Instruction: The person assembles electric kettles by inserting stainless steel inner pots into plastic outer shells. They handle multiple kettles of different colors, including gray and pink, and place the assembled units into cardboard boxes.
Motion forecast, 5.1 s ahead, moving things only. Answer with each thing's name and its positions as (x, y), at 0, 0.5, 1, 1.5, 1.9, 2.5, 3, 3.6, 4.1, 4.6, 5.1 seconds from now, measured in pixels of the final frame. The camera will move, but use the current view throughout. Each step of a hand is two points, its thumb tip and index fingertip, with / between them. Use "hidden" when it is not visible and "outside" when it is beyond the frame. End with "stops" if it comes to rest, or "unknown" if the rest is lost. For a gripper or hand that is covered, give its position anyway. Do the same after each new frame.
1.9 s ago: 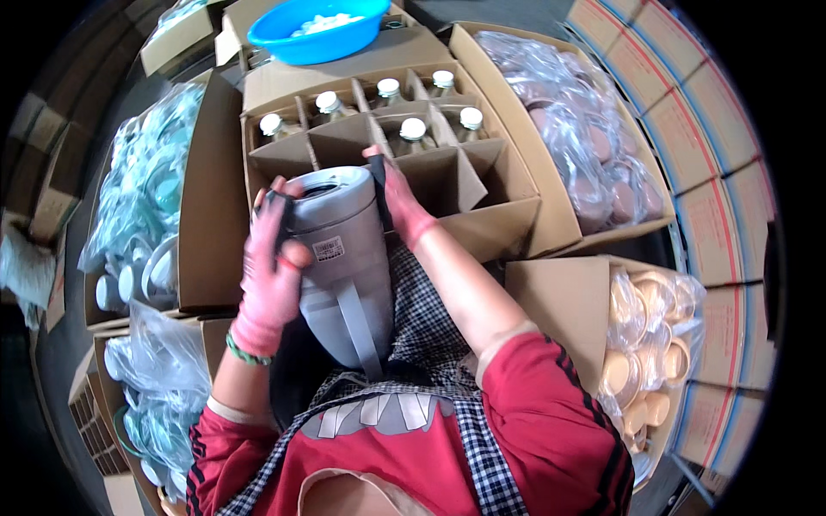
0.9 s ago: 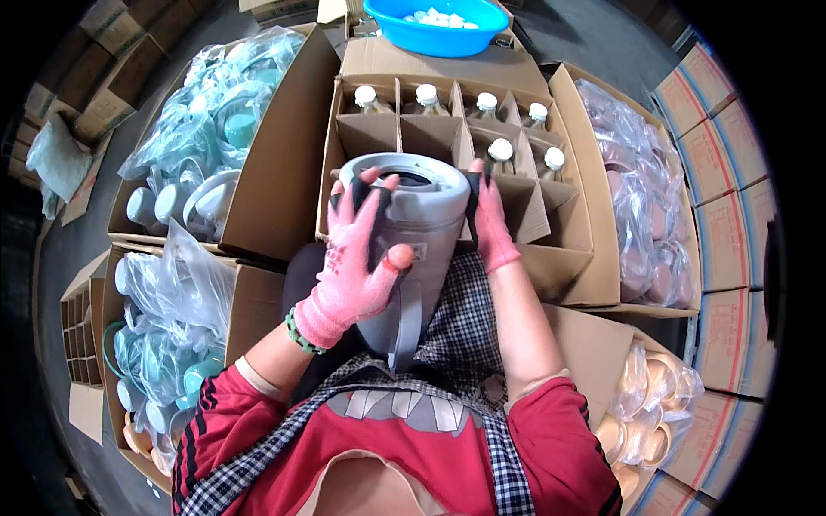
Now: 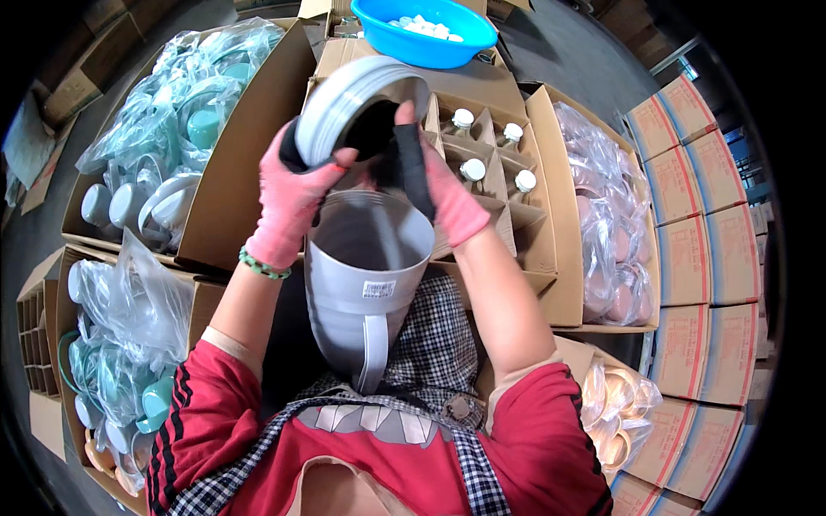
round gray base cap with black center: (361, 110) (324, 131) (330, 130) (324, 134) (234, 159) (200, 178) (222, 233) (279, 170) (359, 201) (353, 211) (366, 210)
shiny silver inner liner: (472, 182) (465, 182) (472, 183) (472, 175) (532, 83) (346, 130) (352, 211) (374, 251) hidden hidden hidden
left hand: (351, 151)/(319, 124) (283, 149)/(297, 144) (285, 146)/(299, 144) (280, 159)/(292, 151) (282, 141)/(310, 127) (243, 154)/(260, 144) (247, 194)/(280, 177) (240, 168)/(244, 152) (325, 243)/(304, 172) (296, 213)/(305, 190) (325, 176)/(311, 140)
right hand: (415, 103)/(367, 130) (455, 176)/(466, 153) (454, 168)/(466, 160) (471, 165)/(488, 150) (667, 119)/(653, 121) (425, 165)/(391, 170) (401, 244)/(399, 191) (388, 131)/(354, 164) (428, 174)/(393, 170) (418, 207)/(402, 193) (468, 166)/(440, 169)

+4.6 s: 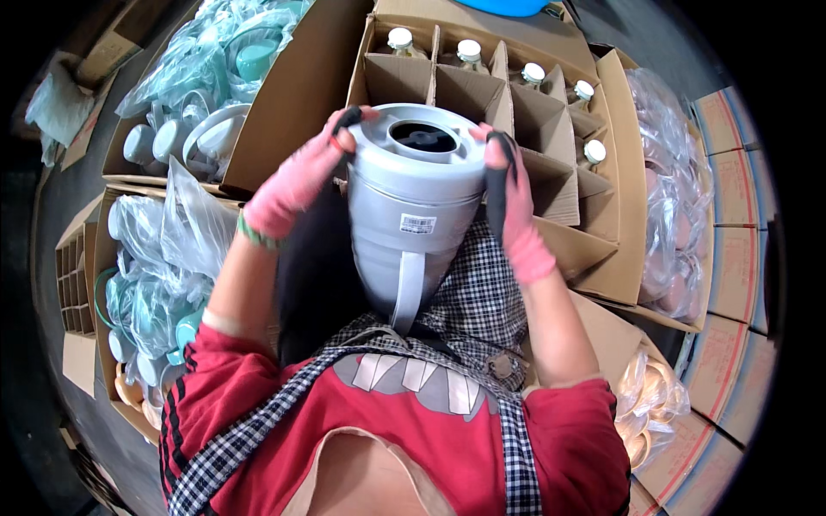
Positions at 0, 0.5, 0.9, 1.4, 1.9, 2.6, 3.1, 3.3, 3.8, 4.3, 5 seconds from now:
gray plastic kettle shell with handle: (413, 235) (420, 234) (424, 241) (393, 239) (412, 234) (406, 238) (414, 251) (411, 247) (416, 247) (406, 242) (409, 257)
round gray base cap with black center: (419, 141) (434, 142) (438, 152) (405, 152) (428, 155) (435, 164) (455, 200) (454, 194) (465, 195) (446, 186) (432, 204)
clear plastic bag: (200, 222) (200, 222) (200, 222) (200, 222) (200, 222) (200, 222) (200, 222) (200, 222) (200, 222) (200, 222) (263, 189)
left hand: (357, 134)/(368, 115) (392, 99)/(376, 65) (423, 157)/(406, 120) (343, 104)/(363, 108) (359, 119)/(357, 106) (388, 138)/(401, 113) (389, 136)/(433, 146) (389, 139)/(425, 157) (402, 137)/(428, 160) (378, 141)/(401, 157) (353, 310)/(354, 289)
right hand: (491, 145)/(474, 130) (545, 113)/(515, 113) (512, 102)/(475, 111) (471, 163)/(455, 152) (509, 128)/(485, 128) (484, 157)/(469, 147) (441, 219)/(455, 197) (426, 186)/(463, 199) (435, 183)/(462, 191) (446, 205)/(455, 186) (352, 231)/(349, 223)

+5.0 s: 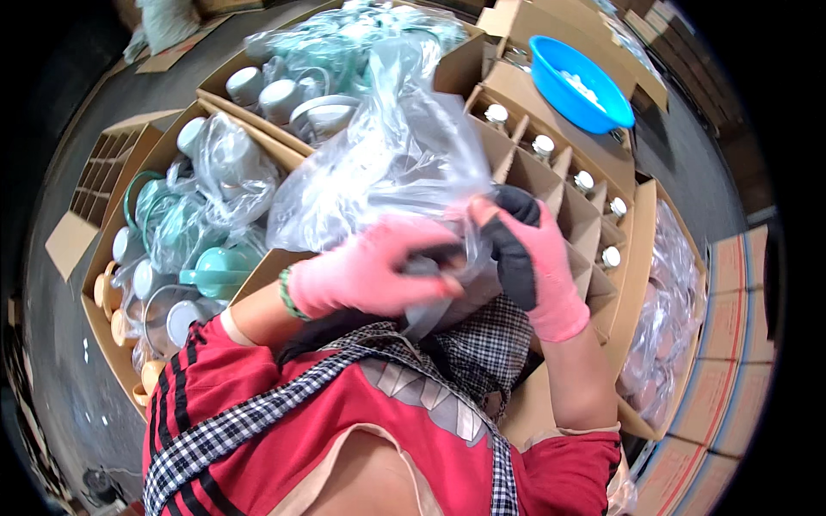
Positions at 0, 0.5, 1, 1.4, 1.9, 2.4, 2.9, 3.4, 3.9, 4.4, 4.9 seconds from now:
gray plastic kettle shell with handle: (445, 284) (445, 284) (445, 284) (442, 258) (546, 241) (449, 193) (448, 245) (483, 249) (538, 288) (497, 254) (536, 266)
round gray base cap with black center: (505, 231) (507, 230) (507, 230) (484, 216) (640, 319) hidden hidden hidden hidden hidden hidden
clear plastic bag: (387, 168) (492, 116) (466, 222) (467, 194) (618, 261) (518, 203) (460, 262) (518, 273) (506, 274) (478, 256) (523, 244)
left hand: (445, 271)/(450, 258) (468, 96)/(454, 75) (358, 234)/(390, 232) (370, 344)/(365, 332) (426, 317)/(441, 299) (345, 198)/(365, 170) (373, 299)/(364, 169) (439, 340)/(477, 344) (487, 263)/(577, 273) (460, 209)/(506, 198) (507, 283)/(578, 255)
right hand: (475, 213)/(464, 212) (572, 240)/(568, 235) (467, 357)/(468, 342) (412, 321)/(416, 314) (629, 281)/(651, 271) (529, 293)/(559, 259) (503, 288)/(527, 261) (584, 303)/(581, 294) (543, 304)/(543, 269) (455, 333)/(467, 308) (515, 334)/(529, 323)

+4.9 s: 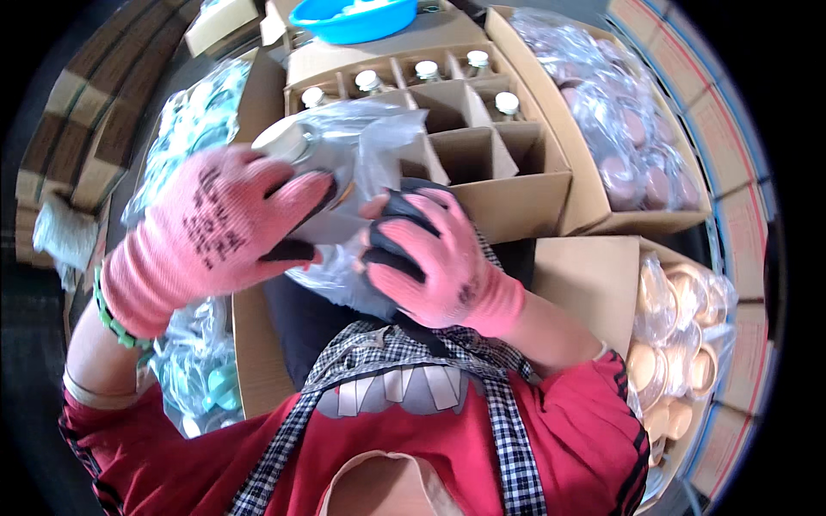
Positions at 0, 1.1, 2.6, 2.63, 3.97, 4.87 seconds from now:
gray plastic kettle shell with handle: (342, 213) (328, 232) (351, 224) (351, 225) (584, 22) (607, 173)
clear plastic bag: (355, 193) (332, 247) (364, 238) (363, 238) (614, 57) (608, 177)
pink plastic kettle shell with handle: (619, 181) (611, 175) (689, 190) (695, 199) (650, 318) hidden
clear plastic bag: (610, 157) (612, 152) (706, 199) (711, 209) (649, 336) hidden
left hand: (290, 265)/(310, 188) (324, 333)/(326, 313) (312, 319)/(317, 305) (314, 314)/(319, 297) unknown
right hand: (364, 285)/(357, 269) (623, 145)/(627, 153) (767, 269)/(768, 268) (762, 292)/(765, 294) (626, 415)/(633, 419) unknown

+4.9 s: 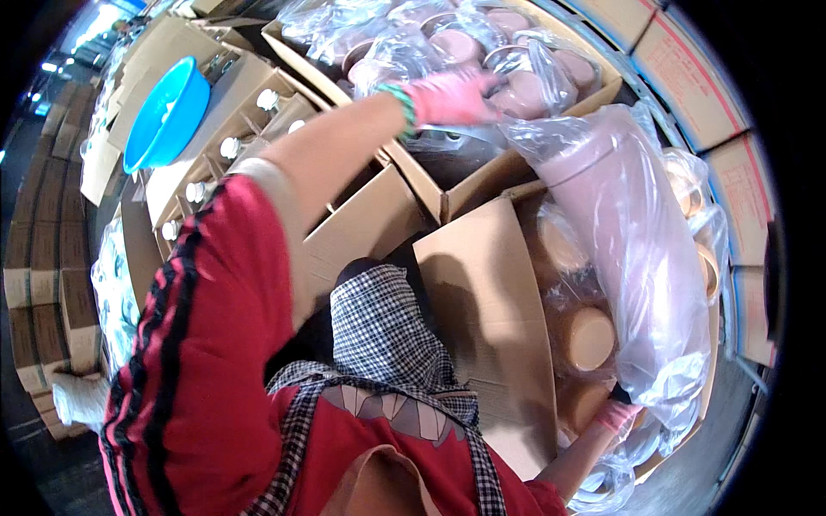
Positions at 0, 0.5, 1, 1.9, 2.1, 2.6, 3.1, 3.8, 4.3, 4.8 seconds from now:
pink plastic kettle shell with handle: hidden hidden hidden hidden hidden hidden hidden (639, 242) (662, 231) (163, 229)
clear plastic bag: hidden hidden hidden hidden hidden hidden hidden (650, 262) (671, 254) (92, 174)
gray cup-shaped lid: hidden (372, 201) (372, 201) (380, 212) (381, 214) (365, 175) (485, 110) (481, 131) (473, 130) (473, 130)
left hand: (502, 111)/(501, 87) (284, 235)/(280, 234) (255, 192)/(259, 186) (389, 216)/(388, 214) (376, 235)/(376, 238) (369, 175)/(366, 164) (464, 81)/(478, 82) (487, 164)/(481, 124) (258, 344)/(245, 322) (196, 422)/(168, 394)

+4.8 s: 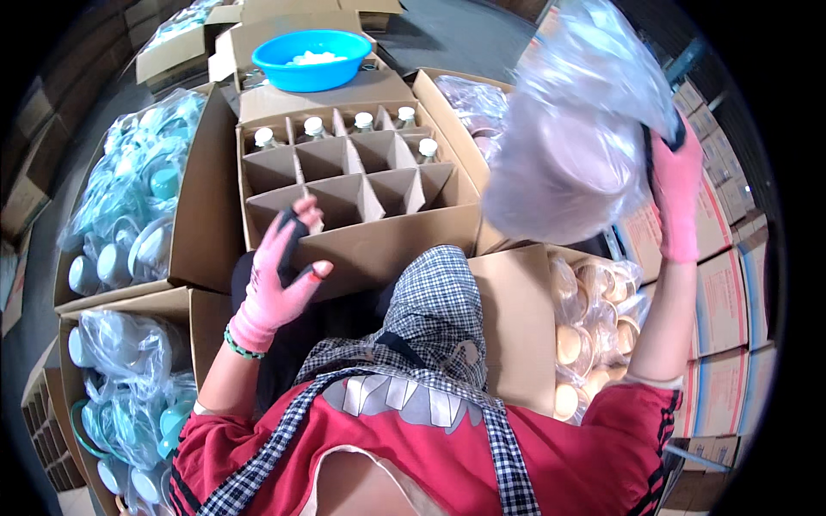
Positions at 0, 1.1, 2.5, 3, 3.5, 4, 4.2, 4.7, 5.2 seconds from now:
pink plastic kettle shell with handle: (574, 148) (403, 214) (423, 277) (366, 260) (322, 280) (366, 126) (372, 115) (337, 240) (379, 233)
clear plastic bag: (581, 123) (387, 230) (384, 282) (355, 260) (300, 281) (233, 183) (269, 243) (247, 242) (251, 293)
left hand: (328, 266)/(319, 217) (354, 344)/(319, 271) (343, 266)/(336, 248) (333, 313)/(310, 276) (231, 303)/(224, 292) (192, 262)/(186, 263) (320, 319)/(310, 315) (247, 280)/(240, 269) (266, 341)/(259, 341)
right hand: (650, 115)/(662, 96) (408, 315)/(432, 263) (525, 234)/(530, 161) (442, 203)/(441, 153) (348, 242)/(348, 192) (463, 112)/(465, 97) (406, 198)/(416, 169) (356, 344)/(348, 333) (379, 323)/(376, 323)

